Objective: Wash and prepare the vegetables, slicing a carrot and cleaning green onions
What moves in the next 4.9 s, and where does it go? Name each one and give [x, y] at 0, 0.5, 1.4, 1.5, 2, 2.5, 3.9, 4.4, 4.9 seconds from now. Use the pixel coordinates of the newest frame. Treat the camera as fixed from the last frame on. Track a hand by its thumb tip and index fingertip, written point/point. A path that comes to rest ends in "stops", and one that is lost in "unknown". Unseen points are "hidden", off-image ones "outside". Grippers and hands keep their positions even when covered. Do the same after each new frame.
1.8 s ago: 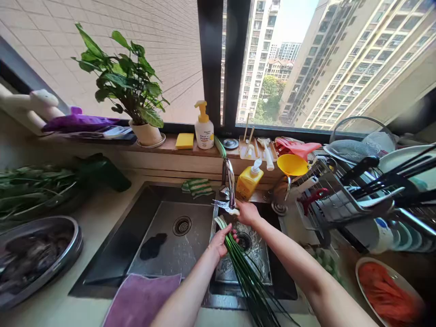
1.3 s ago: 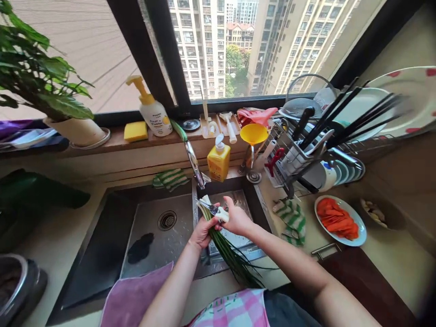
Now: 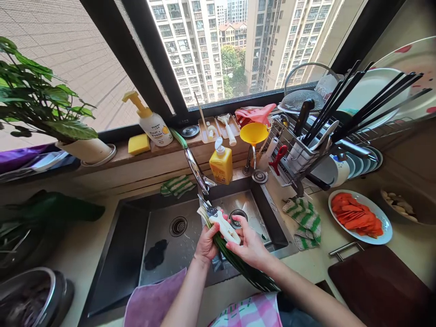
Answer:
bunch of green onions: [232, 257] [232, 260] [232, 262] [232, 262] [230, 264] [235, 259] [229, 227] [226, 222] [226, 224]
white-handled kitchen shears: [221, 224] [222, 227] [223, 230] [224, 230] [225, 235] [228, 224] [289, 168] stops
left hand: [220, 222]/[220, 209] [221, 227]/[222, 212] [221, 230]/[224, 214] [221, 230]/[224, 214] [224, 235]/[226, 216] [224, 217]/[230, 211] [220, 204]/[220, 202] [217, 197]/[218, 199] [217, 198]/[218, 198]
right hand: [227, 246]/[231, 218] [234, 242]/[229, 226] [235, 242]/[238, 241] [234, 244]/[239, 240] [237, 249]/[242, 247] [242, 237]/[229, 229] [216, 189]/[212, 179] [209, 186]/[204, 180] [207, 183]/[202, 179]

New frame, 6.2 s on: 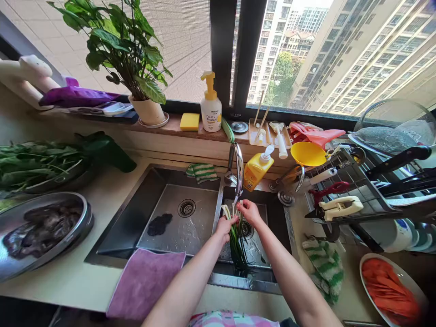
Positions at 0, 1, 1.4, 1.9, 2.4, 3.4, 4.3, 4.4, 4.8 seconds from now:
bunch of green onions: [236, 241] [231, 239] [234, 234] [235, 235] [236, 232] [232, 232] stops
left hand: [241, 214]/[236, 215] [237, 219]/[236, 225] [241, 215]/[237, 214] [241, 216]/[239, 215] [232, 207]/[232, 208] [235, 209]/[232, 200] [233, 212]/[234, 203] [234, 212]/[234, 203] [239, 211]/[237, 202]
right hand: [237, 204]/[238, 206] [246, 194]/[244, 196] [232, 210]/[234, 211] [233, 208]/[237, 210] [237, 205]/[238, 204] [233, 207]/[235, 210] [234, 207]/[237, 209] [234, 207]/[236, 209] [231, 203]/[234, 203]

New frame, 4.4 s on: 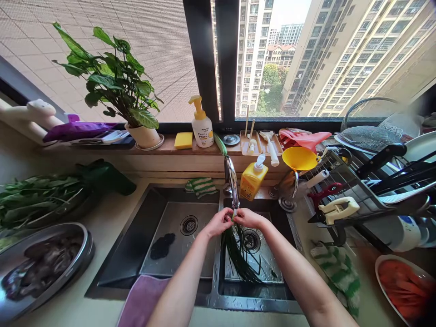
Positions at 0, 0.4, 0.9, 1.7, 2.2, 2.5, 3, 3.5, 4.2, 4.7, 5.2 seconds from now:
bunch of green onions: [234, 246] [234, 248] [233, 247] [235, 250] [238, 250] [233, 239] [231, 234] [232, 240] [236, 247] [233, 251] [231, 252]
left hand: [234, 225]/[234, 216] [239, 224]/[237, 214] [237, 225]/[234, 221] [239, 230]/[238, 229] [239, 222]/[241, 225] [229, 205]/[226, 207] [223, 203]/[220, 206] [228, 223]/[225, 226] [238, 222]/[234, 221] [239, 231]/[236, 232] [236, 236]/[232, 235]
right hand: [234, 220]/[236, 221] [231, 216]/[234, 216] [231, 217]/[235, 220] [240, 212]/[240, 211] [234, 205]/[233, 209] [232, 220]/[232, 222] [244, 247]/[246, 255] [242, 232]/[242, 227] [237, 226]/[239, 230] [231, 226]/[236, 228] [234, 200]/[235, 204]

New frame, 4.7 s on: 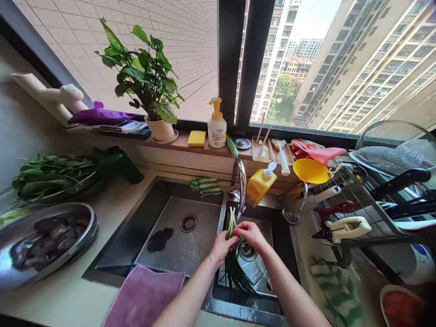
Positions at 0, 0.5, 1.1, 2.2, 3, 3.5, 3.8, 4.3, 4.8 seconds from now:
bunch of green onions: [232, 255] [230, 256] [231, 250] [234, 242] [224, 246] [228, 251] [235, 251] stops
left hand: [241, 235]/[236, 236] [237, 240]/[232, 239] [239, 227]/[236, 225] [233, 209]/[232, 211] [223, 228]/[221, 228] [232, 229]/[230, 229] [243, 234]/[240, 233] [237, 232]/[234, 231] [240, 228]/[237, 225]
right hand: [233, 229]/[237, 232] [238, 203]/[238, 208] [234, 225]/[233, 224] [233, 230]/[236, 217] [227, 243]/[229, 237] [239, 240]/[239, 237] [241, 248]/[244, 244] [238, 231]/[237, 229] [237, 226]/[238, 227]

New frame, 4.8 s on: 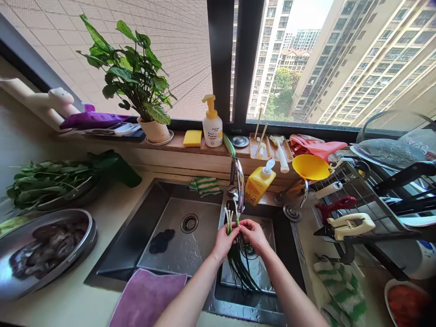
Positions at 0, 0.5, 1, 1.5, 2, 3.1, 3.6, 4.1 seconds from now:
left hand: [240, 228]/[238, 225] [239, 223]/[236, 222] [239, 218]/[237, 218] [240, 224]/[236, 220] [240, 226]/[237, 224] [246, 231]/[242, 235] [244, 236]/[239, 239] unknown
right hand: [238, 225]/[239, 226] [238, 220]/[240, 223] [242, 216]/[243, 220] [240, 217]/[242, 220] [237, 218]/[239, 221] [238, 217]/[239, 221] [242, 223]/[241, 218] [238, 217]/[236, 220]

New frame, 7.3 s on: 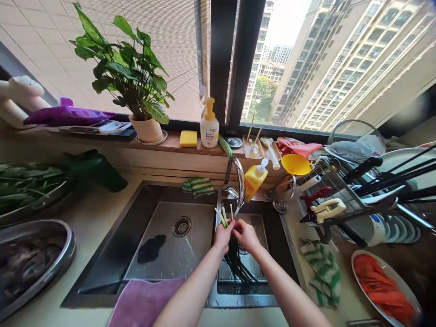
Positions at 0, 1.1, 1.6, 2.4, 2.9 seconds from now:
left hand: [237, 220]/[234, 221] [239, 231]/[234, 232] [241, 230]/[235, 232] [240, 234]/[233, 234] [241, 230]/[231, 229]
right hand: [234, 229]/[235, 230] [241, 208]/[242, 213] [238, 218]/[239, 222] [246, 216]/[247, 215] [234, 214]/[236, 217]

